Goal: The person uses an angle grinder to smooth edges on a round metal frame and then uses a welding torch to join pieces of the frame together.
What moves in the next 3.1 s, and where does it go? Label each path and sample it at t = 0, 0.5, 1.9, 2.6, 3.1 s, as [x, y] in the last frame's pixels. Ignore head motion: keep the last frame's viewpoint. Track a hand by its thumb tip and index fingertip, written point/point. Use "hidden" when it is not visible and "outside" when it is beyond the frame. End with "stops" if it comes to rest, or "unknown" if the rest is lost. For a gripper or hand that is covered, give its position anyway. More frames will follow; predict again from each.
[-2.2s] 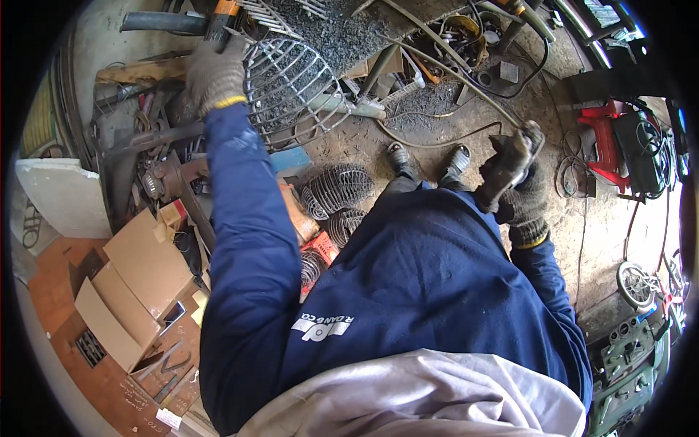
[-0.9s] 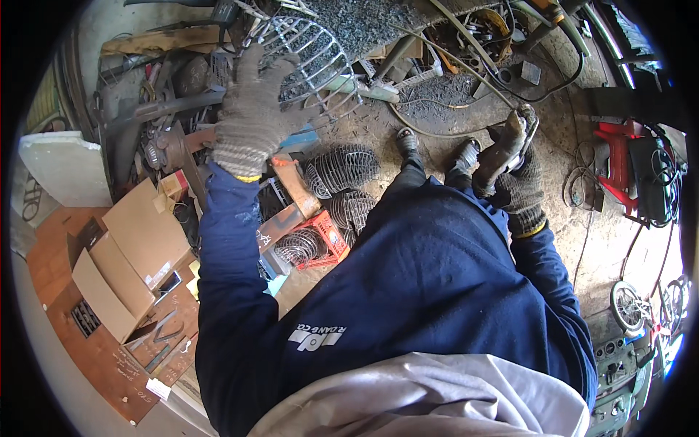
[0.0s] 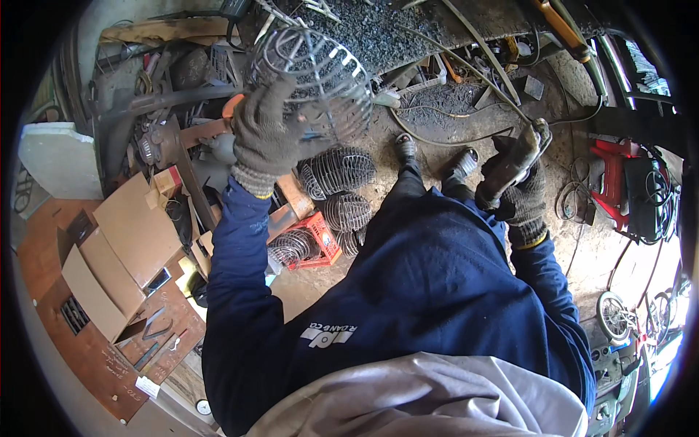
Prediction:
round metal wire cage frame: [310, 85] [322, 79] hidden [334, 77] hidden
welding electrode holder with rod: [513, 162] [504, 160] hidden [499, 141] [501, 147]
left hand: [325, 138]/[318, 97] [336, 117]/[314, 76] [318, 61]/[280, 40] [316, 61]/[278, 39] unknown
right hand: [486, 176]/[503, 142] [477, 171]/[492, 138] [485, 163]/[498, 132] [489, 161]/[503, 140] [483, 170]/[504, 141]

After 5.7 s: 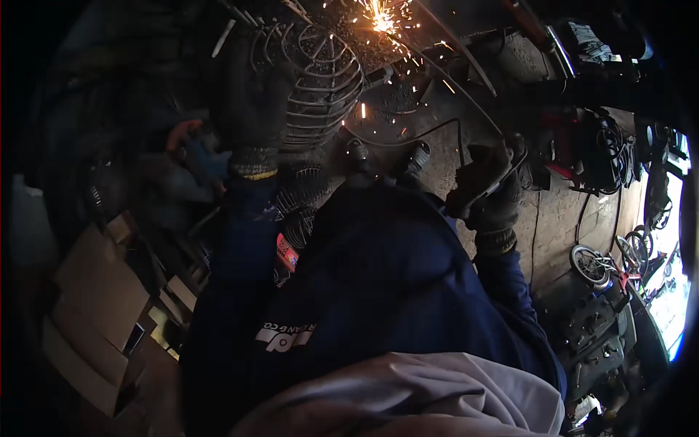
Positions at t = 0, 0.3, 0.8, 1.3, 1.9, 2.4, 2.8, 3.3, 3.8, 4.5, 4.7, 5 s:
welding electrode holder with rod: [487, 175] [476, 182] [471, 183] [469, 181] [468, 179] [467, 180] [470, 181] [467, 181] [464, 180] [468, 183] [466, 183] [462, 181]
left hand: [291, 66]/[253, 34] [291, 71]/[249, 43] [283, 68]/[249, 42] [281, 68]/[248, 42] [283, 69]/[246, 44] [286, 69]/[248, 43] [284, 69]/[246, 43] [279, 71]/[241, 47] [275, 73]/[242, 48] [282, 68]/[246, 43] stops
right hand: [466, 179]/[480, 146] [457, 174]/[465, 157] [448, 178]/[458, 155] [449, 173]/[456, 155] [451, 167]/[455, 152] [449, 172]/[454, 153] [444, 181]/[454, 156] [443, 179]/[451, 156] [437, 185]/[454, 151] [450, 165]/[451, 151] [446, 168]/[448, 152] [450, 165]/[441, 156]

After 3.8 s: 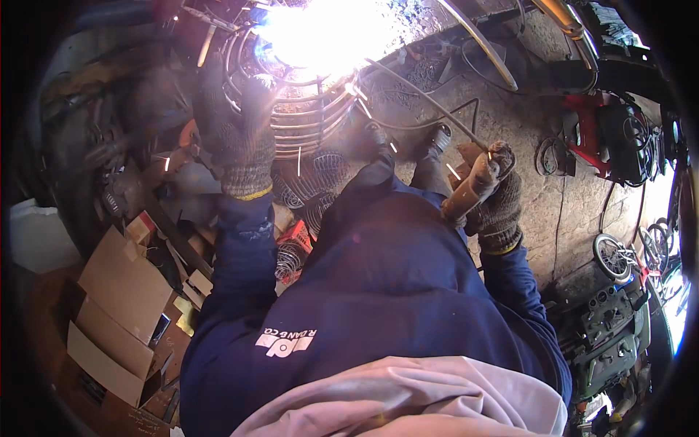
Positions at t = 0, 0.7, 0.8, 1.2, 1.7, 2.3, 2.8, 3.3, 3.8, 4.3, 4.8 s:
welding electrode holder with rod: [478, 182] [484, 183] [482, 183] [476, 183] [469, 184] [466, 182] [466, 187] [462, 187] [461, 186] [475, 184] [479, 181]
left hand: [257, 84]/[219, 62] [260, 80]/[220, 57] [259, 78]/[225, 55] [260, 80]/[222, 59] [258, 81]/[218, 61] [247, 88]/[212, 73] [258, 84]/[219, 63] [258, 81]/[221, 60] [248, 84]/[211, 77] [270, 81]/[219, 59] [277, 81]/[225, 55]
right hand: [449, 188]/[468, 150] [464, 164]/[466, 146] [460, 167]/[463, 147] [462, 168]/[455, 152] [444, 183]/[458, 151] [445, 173]/[455, 146] [441, 177]/[448, 157] [448, 169]/[447, 154] [435, 177]/[444, 155] [451, 161]/[453, 146] [451, 171]/[458, 153]

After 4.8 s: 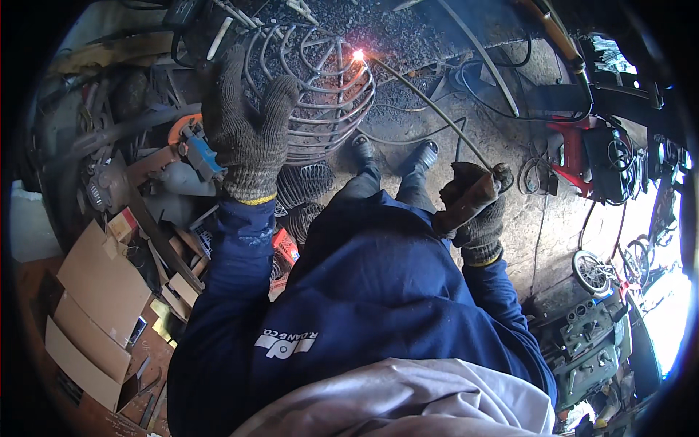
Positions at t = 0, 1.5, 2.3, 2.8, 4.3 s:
welding electrode holder with rod: [473, 199] [477, 199] [466, 205] [462, 204] [455, 209]
left hand: [296, 84]/[245, 49] [284, 79]/[251, 43] [284, 83]/[237, 55] [272, 87]/[233, 62] [274, 84]/[235, 54]
right hand: [448, 188]/[454, 171] [450, 189]/[459, 165] [459, 185]/[451, 175] [441, 199]/[449, 175] [437, 198]/[446, 174]

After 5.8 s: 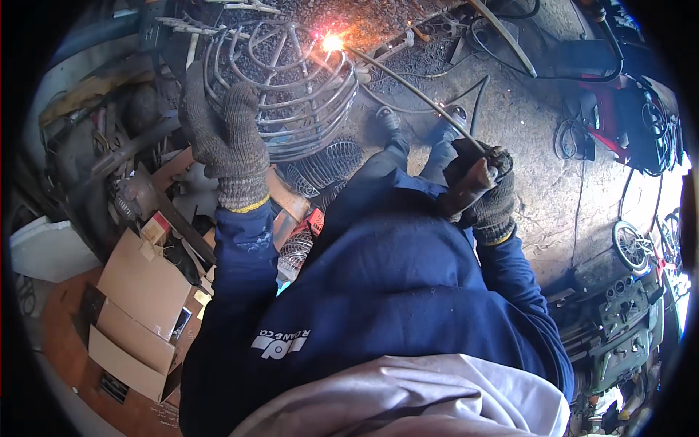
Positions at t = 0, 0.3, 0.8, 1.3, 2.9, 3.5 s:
left hand: [246, 83]/[199, 67] [248, 84]/[201, 66] [243, 87]/[205, 68] [239, 81]/[206, 59] [249, 91]/[215, 72] [231, 86]/[202, 62]

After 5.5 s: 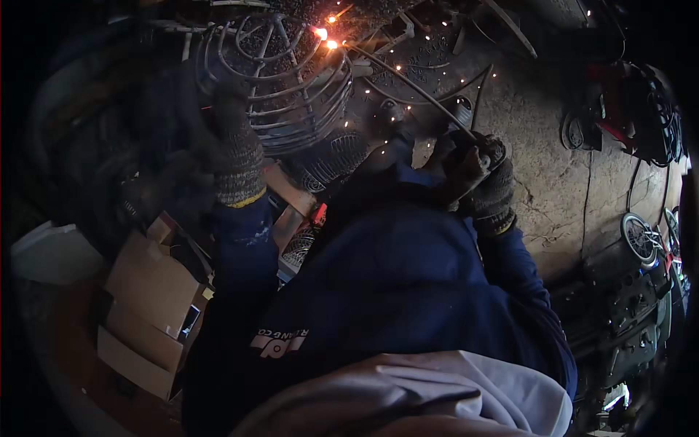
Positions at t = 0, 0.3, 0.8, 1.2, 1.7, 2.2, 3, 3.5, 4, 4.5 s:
round metal wire cage frame: [275, 83] [272, 84] [272, 84] [273, 83] [272, 83] [275, 84] [288, 81] [278, 84] [286, 99] [277, 105]
welding electrode holder with rod: [472, 169] [464, 169] [461, 168] [457, 169] [463, 165] [457, 168] [480, 165] [495, 154] [497, 145] [490, 139]
left hand: [232, 87]/[192, 69] [228, 85]/[191, 69] [222, 90]/[198, 73] [218, 89]/[196, 71] [220, 95]/[196, 78] [228, 81]/[185, 67] [241, 104]/[228, 39] [276, 122]/[203, 49] [244, 98]/[217, 67] [208, 66]/[206, 68]
right hand: [448, 165]/[461, 134] [441, 169]/[450, 136] [434, 177]/[448, 133] [433, 169]/[447, 135] [439, 168]/[453, 131] [435, 170]/[448, 133] [458, 152]/[460, 134] [469, 148]/[478, 125] [473, 160]/[485, 109] [473, 153]/[486, 103]

